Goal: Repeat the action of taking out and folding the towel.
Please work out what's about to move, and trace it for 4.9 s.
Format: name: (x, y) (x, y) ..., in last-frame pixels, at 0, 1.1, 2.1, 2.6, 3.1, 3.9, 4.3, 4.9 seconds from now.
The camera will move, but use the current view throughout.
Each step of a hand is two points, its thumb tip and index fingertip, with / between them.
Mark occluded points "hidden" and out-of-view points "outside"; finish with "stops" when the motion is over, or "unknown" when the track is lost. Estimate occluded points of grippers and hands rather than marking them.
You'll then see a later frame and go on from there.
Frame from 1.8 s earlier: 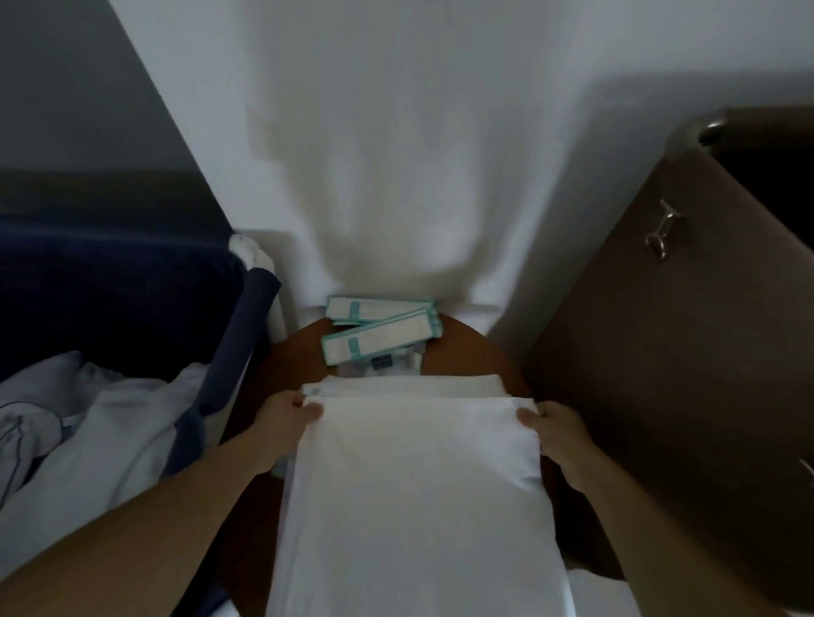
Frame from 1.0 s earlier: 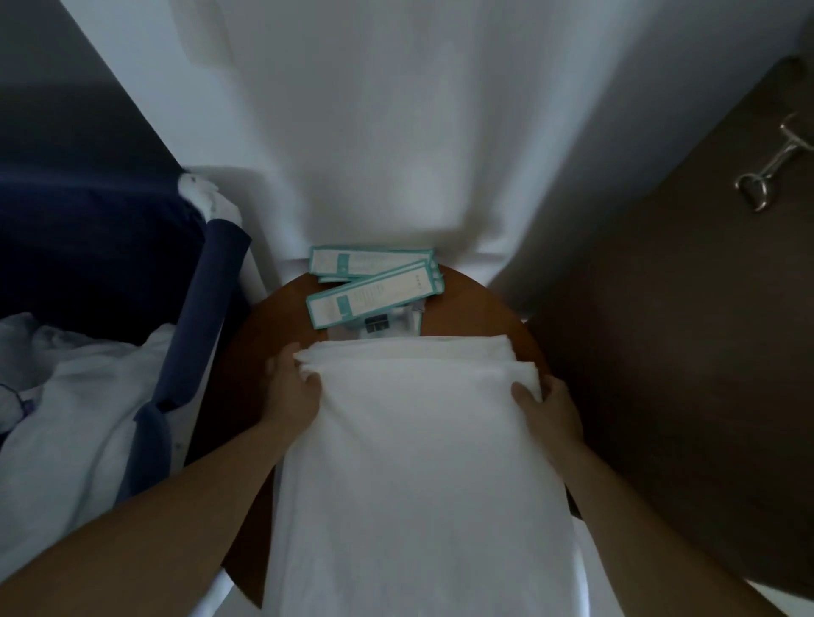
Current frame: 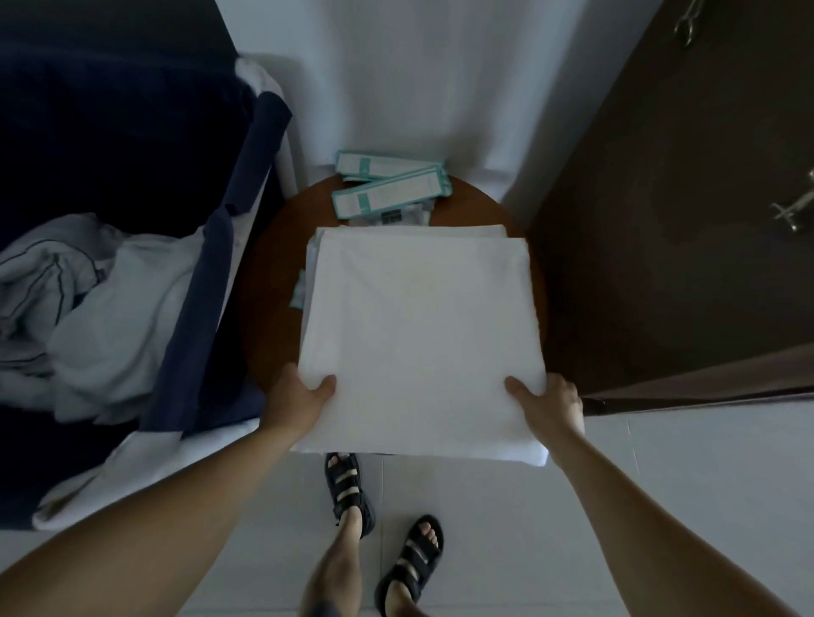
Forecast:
white towel: (422, 343) (426, 342) (423, 345) (422, 343) (414, 321) (414, 318) (414, 321) (429, 287)
left hand: (334, 378)/(305, 379) (333, 359)/(306, 366) (331, 351)/(332, 365) (343, 307)/(333, 288) (323, 282)/(311, 276) (335, 362)/(312, 361) (328, 358)/(288, 341) (377, 361)/(355, 308)
right hand: (506, 378)/(535, 386) (498, 352)/(489, 351) (503, 382)/(501, 366) (496, 321)/(503, 292) (492, 290)/(495, 284) (507, 356)/(527, 365) (513, 363)/(539, 341) (443, 362)/(464, 309)

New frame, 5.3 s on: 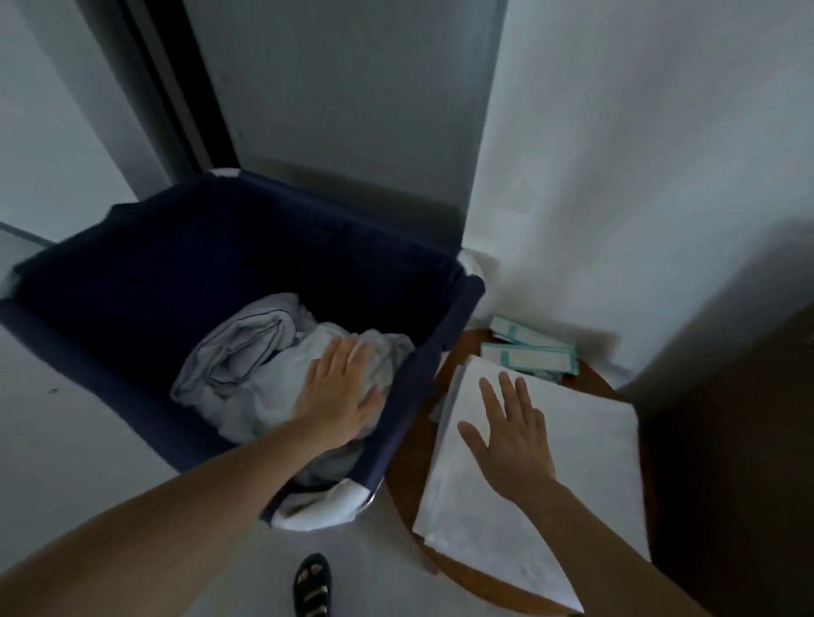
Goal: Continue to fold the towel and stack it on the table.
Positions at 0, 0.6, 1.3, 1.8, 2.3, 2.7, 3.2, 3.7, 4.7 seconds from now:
white towel: (290, 388) (290, 388) (313, 379) (294, 327) (301, 236) (436, 110) (584, 208) (659, 327) outside
left hand: (382, 385)/(366, 342) (241, 327)/(236, 307) (250, 351)/(246, 335) (269, 321)/(274, 288) (325, 192)/(326, 168) outside (637, 94)/(654, 81) (673, 225)/(668, 209) outside
right hand: (469, 421)/(487, 375) (295, 369)/(312, 326) (323, 380)/(330, 363) (319, 282)/(321, 290) (349, 119)/(345, 126) (470, 98)/(527, 65) (687, 220)/outside outside outside

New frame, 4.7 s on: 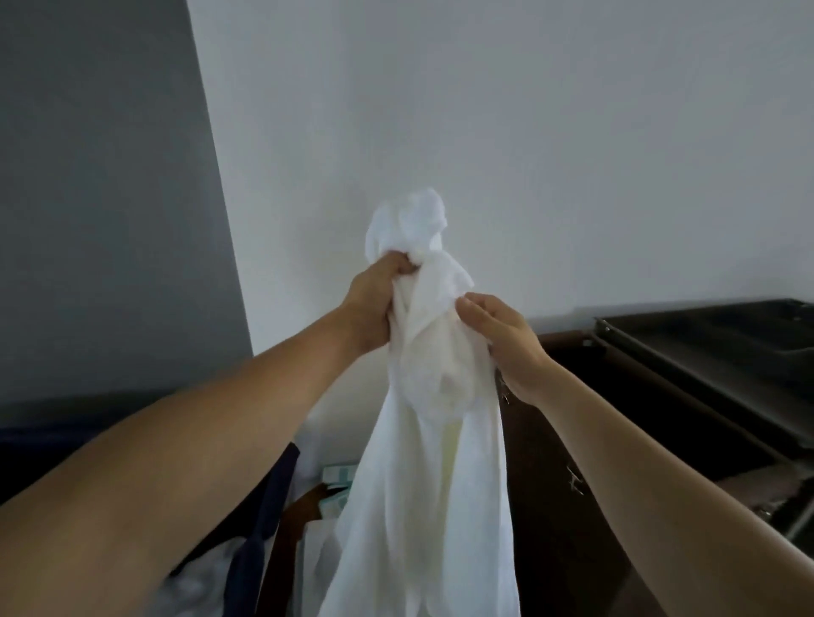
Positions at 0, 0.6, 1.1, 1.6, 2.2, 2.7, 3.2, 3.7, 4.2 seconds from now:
white towel: (432, 426) (420, 426) (430, 480) (402, 488) (422, 420) (412, 487) (404, 481) (413, 473) (411, 474)
left hand: (417, 270)/(424, 275) (392, 289)/(400, 290) (402, 426)/(397, 428) (423, 368)/(424, 369) (390, 338)/(392, 343) (434, 374)/(427, 379) (390, 361)/(397, 373) (400, 342)/(409, 363) (409, 344)/(398, 370)
right hand: (452, 304)/(450, 309) (441, 415)/(438, 411) (458, 318)/(462, 334) (428, 361)/(433, 359) (483, 273)/(485, 269) (416, 375)/(427, 368) (421, 361)/(425, 362) (410, 332)/(418, 341) (410, 332)/(416, 339)

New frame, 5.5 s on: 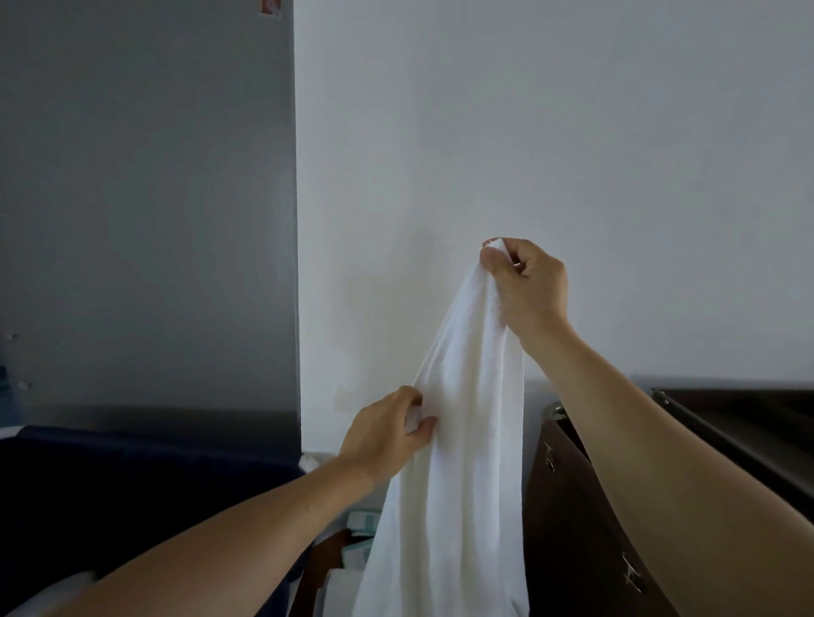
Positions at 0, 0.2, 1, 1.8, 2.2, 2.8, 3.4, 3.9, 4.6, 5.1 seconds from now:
white towel: (460, 452) (464, 458) (471, 474) (465, 516) (459, 489) (467, 478) (425, 503) (430, 515) (452, 500) (436, 491)
left hand: (434, 413)/(420, 401) (422, 417)/(414, 440) (398, 420)/(400, 428) (493, 381)/(502, 393) (448, 400)/(452, 410) (402, 442)/(404, 449) (470, 376)/(469, 389) (478, 387)/(475, 401) (419, 412)/(411, 421) (368, 357)/(379, 371)
right hand: (488, 254)/(482, 260) (514, 242)/(509, 252) (544, 252)/(543, 264) (495, 338)/(487, 353) (492, 303)/(501, 332) (533, 283)/(542, 314) (488, 348)/(490, 375) (474, 358)/(468, 375) (522, 349)/(523, 377) (540, 353)/(539, 377)

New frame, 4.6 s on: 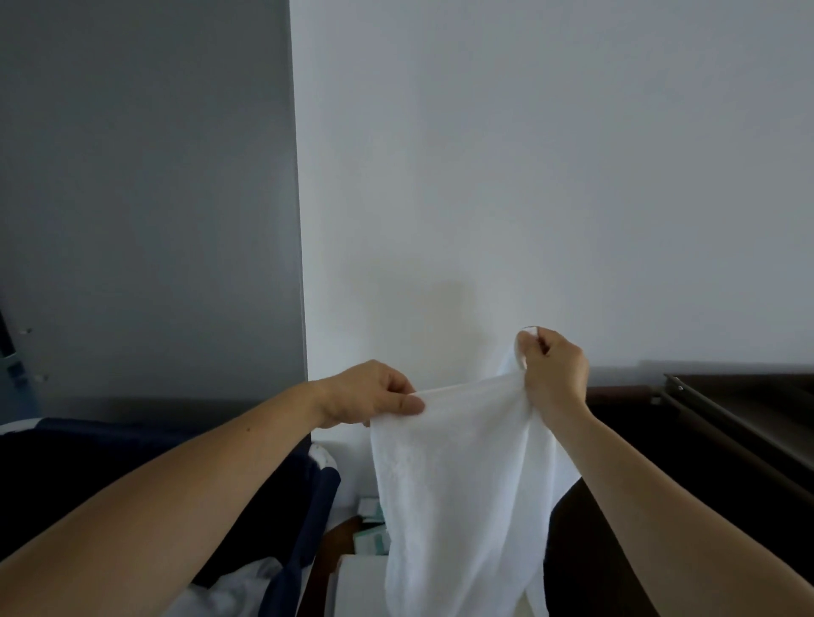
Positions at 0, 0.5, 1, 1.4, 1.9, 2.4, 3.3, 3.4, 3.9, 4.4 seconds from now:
white towel: (460, 490) (444, 481) (445, 514) (445, 521) (453, 526) (464, 507) (452, 411) (444, 403) (444, 417) (424, 428)
left hand: (426, 402)/(417, 411) (373, 346)/(385, 361) (312, 383)/(309, 384) (434, 380)/(428, 398) (440, 374)/(446, 393) (449, 335)/(460, 329) (478, 163)/(483, 171) (486, 169)/(491, 177) (426, 202)/(435, 202) (356, 246)/(358, 248)
right hand: (531, 336)/(532, 364) (549, 340)/(549, 364) (571, 373)/(572, 392) (447, 377)/(473, 397) (455, 359)/(456, 390) (459, 364)/(437, 339) (452, 365)/(461, 341) (454, 364)/(456, 376) (505, 383)/(511, 361) (535, 408)/(537, 409)

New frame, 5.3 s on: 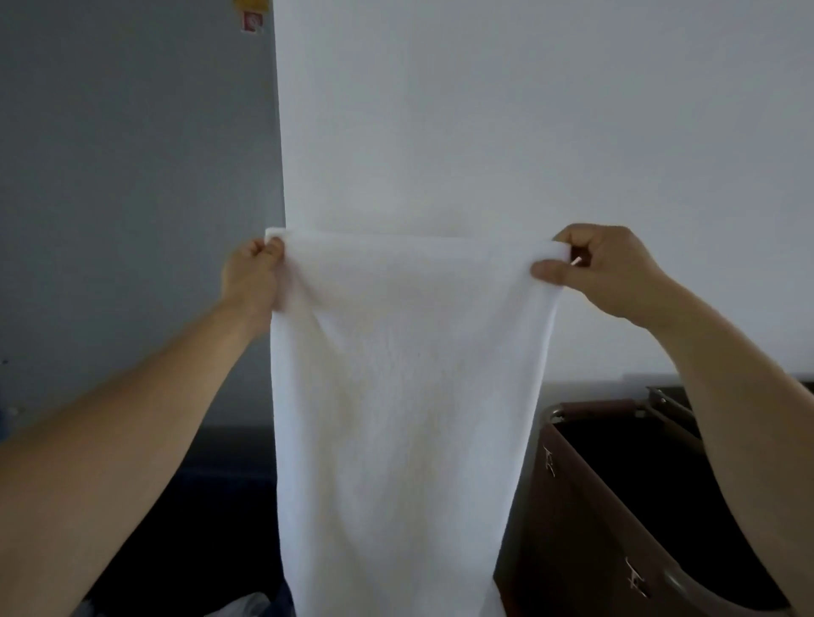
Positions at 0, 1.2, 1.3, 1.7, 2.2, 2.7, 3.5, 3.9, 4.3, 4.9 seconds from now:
white towel: (404, 420) (431, 410) (431, 423) (435, 433) (440, 376) (467, 430) outside outside outside outside
left hand: (278, 241)/(285, 252) (295, 214)/(300, 223) (298, 223)/(303, 231) (301, 239)/(305, 248) (320, 205)/(321, 210) (303, 285)/(307, 291) outside outside outside outside
right hand: (532, 272)/(546, 270) (583, 233)/(591, 232) (581, 236)/(589, 233) (564, 248)/(570, 245) (567, 223)/(577, 219) (602, 290)/(615, 289) outside outside outside (509, 616)/(512, 614)

